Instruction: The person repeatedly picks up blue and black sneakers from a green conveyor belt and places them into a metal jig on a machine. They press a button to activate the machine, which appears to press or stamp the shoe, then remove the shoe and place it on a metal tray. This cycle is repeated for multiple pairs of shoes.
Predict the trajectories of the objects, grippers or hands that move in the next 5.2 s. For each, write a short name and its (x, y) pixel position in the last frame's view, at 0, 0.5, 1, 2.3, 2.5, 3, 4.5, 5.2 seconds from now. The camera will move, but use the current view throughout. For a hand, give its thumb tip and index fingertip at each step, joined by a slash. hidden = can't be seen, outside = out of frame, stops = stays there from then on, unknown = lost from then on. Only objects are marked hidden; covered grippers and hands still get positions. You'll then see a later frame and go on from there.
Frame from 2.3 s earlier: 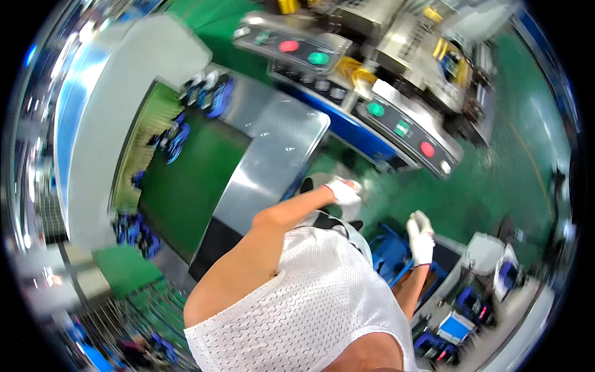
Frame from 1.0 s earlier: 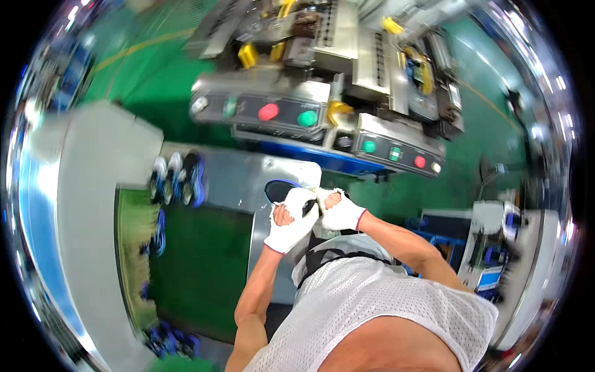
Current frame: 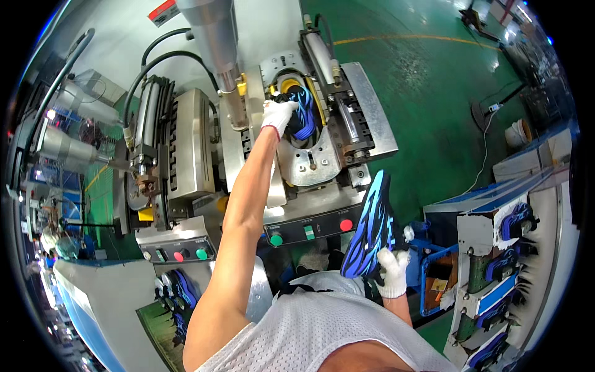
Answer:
black and blue sneaker: (370, 226) (309, 107) (290, 110) hidden hidden hidden hidden hidden
black and blue sneaker: (299, 112) (259, 267) (250, 281) (272, 286) (324, 286) (459, 322) (472, 324) (473, 327)
black and blue sneaker: hidden hidden hidden (250, 289) (301, 290) (454, 292) (487, 271) (490, 275)
left hand: (297, 103)/(287, 107) (250, 288)/(236, 269) (260, 285)/(244, 285) (250, 295)/(242, 290) (297, 297)/(286, 284) (442, 297)/(446, 278) (473, 282)/(489, 262) (480, 287)/(493, 259)
right hand: (380, 253)/(384, 253) (299, 104)/(313, 97) (286, 123)/(295, 97) (271, 293)/(276, 287) (324, 301)/(332, 299) (450, 331)/(444, 332) (466, 326)/(475, 333) (472, 331)/(477, 339)

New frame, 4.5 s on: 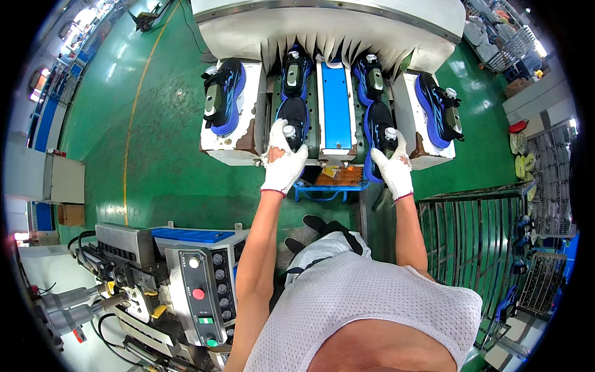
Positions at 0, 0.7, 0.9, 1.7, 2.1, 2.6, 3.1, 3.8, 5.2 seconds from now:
black and blue sneaker: hidden hidden hidden outside outside outside outside outside (186, 350)
left hand: (303, 147)/(282, 121) (309, 140)/(277, 117) (299, 152)/(265, 133) (307, 319)/(307, 320) (352, 343)/(352, 341) (367, 354)/(367, 355) outside (380, 370)/outside (227, 355)/(217, 358)
right hand: (374, 152)/(398, 132) (384, 145)/(408, 129) (391, 152)/(412, 128) (292, 234)/(285, 225) (281, 273)/(272, 267) (293, 319)/(283, 316) (285, 304)/(274, 298) (318, 329)/(308, 323) (200, 335)/(201, 335)

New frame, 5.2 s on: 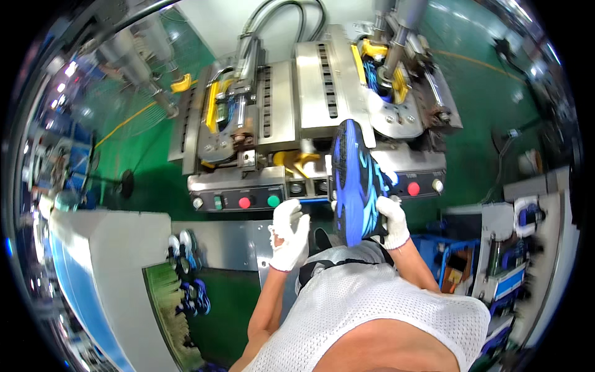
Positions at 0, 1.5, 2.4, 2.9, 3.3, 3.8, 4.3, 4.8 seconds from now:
black and blue sneaker: (376, 76) (384, 84) (266, 261) (272, 266) stops
black and blue sneaker: (358, 182) (436, 149) (368, 77) (387, 69) stops
black and blue sneaker: (200, 298) (200, 298) (200, 298) (204, 296) (213, 292) (232, 252) (311, 187) (306, 166)
left hand: (305, 218)/(296, 202) (380, 87)/(363, 80) (280, 263)/(269, 263) (203, 289)/(197, 294) (207, 299)/(204, 300) (252, 267)/(245, 258) (223, 107)/(207, 99) (206, 110)/(188, 106)
right hand: (376, 202)/(367, 199) (439, 171)/(441, 166) (360, 91)/(368, 75) (356, 201)/(349, 170) (335, 248)/(332, 223) (256, 270)/(247, 249) (326, 204)/(315, 188) (315, 180)/(311, 168)

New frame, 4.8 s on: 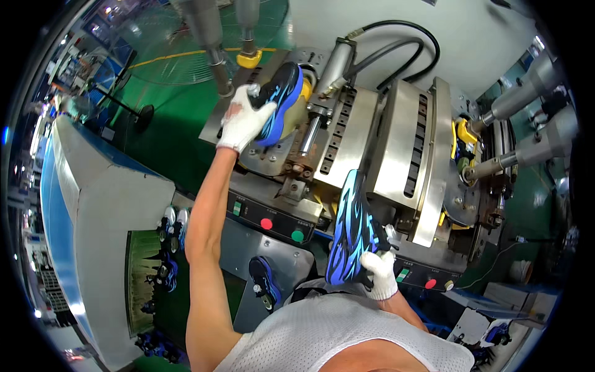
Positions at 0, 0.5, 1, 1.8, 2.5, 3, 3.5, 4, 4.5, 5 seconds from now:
black and blue sneaker: (265, 282) (265, 282) (265, 282) (265, 282) (270, 274) (277, 269) (276, 266) (268, 272) stops
black and blue sneaker: (355, 230) (296, 108) (298, 99) (266, 123) hidden hidden hidden hidden hidden hidden
black and blue sneaker: (277, 104) (229, 268) (250, 297) (252, 284) (253, 294) stops
black and blue sneaker: (175, 355) (175, 355) (175, 355) (175, 355) (177, 353) (180, 352) (187, 353) (214, 356) (233, 329) (232, 327)
black and blue sneaker: hidden hidden hidden (165, 350) (165, 350) (170, 351) (175, 352) (203, 346) (246, 316) (244, 311)
left hand: (271, 108)/(250, 91) (230, 283)/(215, 276) (262, 301)/(246, 301) (270, 290)/(254, 286) (180, 355)/(176, 361) (172, 354)/(165, 357) (181, 359)/(180, 361) (208, 355)/(202, 354) (246, 330)/(240, 321) (261, 320)/(243, 312)
right hand: (361, 254)/(358, 234) (288, 97)/(291, 94) (312, 103)/(315, 98) (309, 232)/(300, 205) (299, 273)/(300, 256) (300, 271)/(308, 252) (295, 272)/(307, 251) (280, 280)/(291, 264) (278, 291)/(286, 272) (267, 290)/(277, 269)

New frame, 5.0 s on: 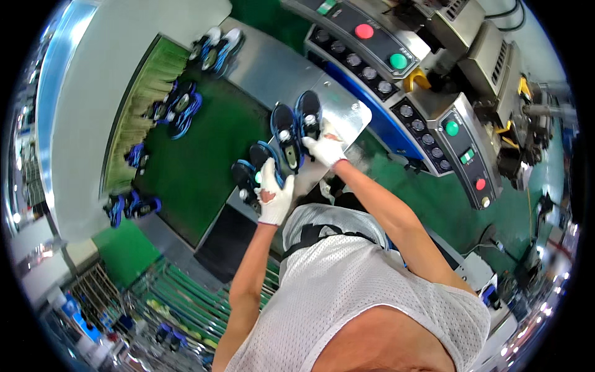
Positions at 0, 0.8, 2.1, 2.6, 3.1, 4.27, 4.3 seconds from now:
black and blue sneaker: (310, 119) (317, 126) (462, 308) (459, 309) (471, 319) stops
black and blue sneaker: (286, 137) (287, 141) (453, 298) (459, 303) (458, 303) (464, 309) (465, 310)
black and blue sneaker: (266, 163) (272, 188) stops
left hand: (288, 178)/(268, 160) (295, 154)/(265, 148) (440, 293)/(455, 278) (442, 295)/(459, 284) (438, 292)/(456, 285) (441, 301)/(457, 292) (441, 301)/(457, 291)
right hand: (307, 140)/(325, 120) (310, 138)/(320, 135) (463, 301)/(458, 311) (463, 302)/(455, 313) (445, 314)/(446, 324) (441, 312)/(445, 317) (441, 312)/(445, 317)

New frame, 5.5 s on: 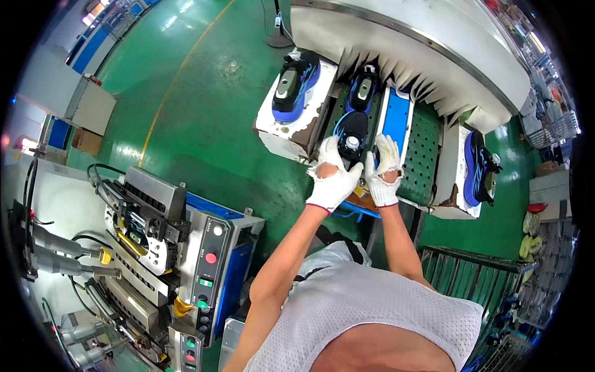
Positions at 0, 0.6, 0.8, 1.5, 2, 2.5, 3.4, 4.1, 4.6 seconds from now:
black and blue sneaker: hidden hidden hidden (306, 370) (306, 370) (287, 362) (432, 206) (428, 173) (428, 173)
black and blue sneaker: hidden hidden hidden (291, 364) (291, 364) (278, 357) (438, 125) (436, 117) (438, 157)
left hand: (357, 166)/(333, 138) (354, 173)/(334, 147) (353, 173)/(334, 149) (280, 266)/(257, 265) (321, 351)/(325, 359) (303, 350)/(299, 358) (416, 230)/(401, 196) (423, 214)/(411, 186) (273, 331)/(265, 328)
right hand: (371, 154)/(377, 139) (372, 154)/(379, 139) (373, 154)/(378, 139) (276, 221)/(259, 203) (302, 344)/(282, 339) (285, 350)/(279, 336) (434, 122)/(440, 121) (429, 95)/(436, 79) (282, 289)/(273, 270)

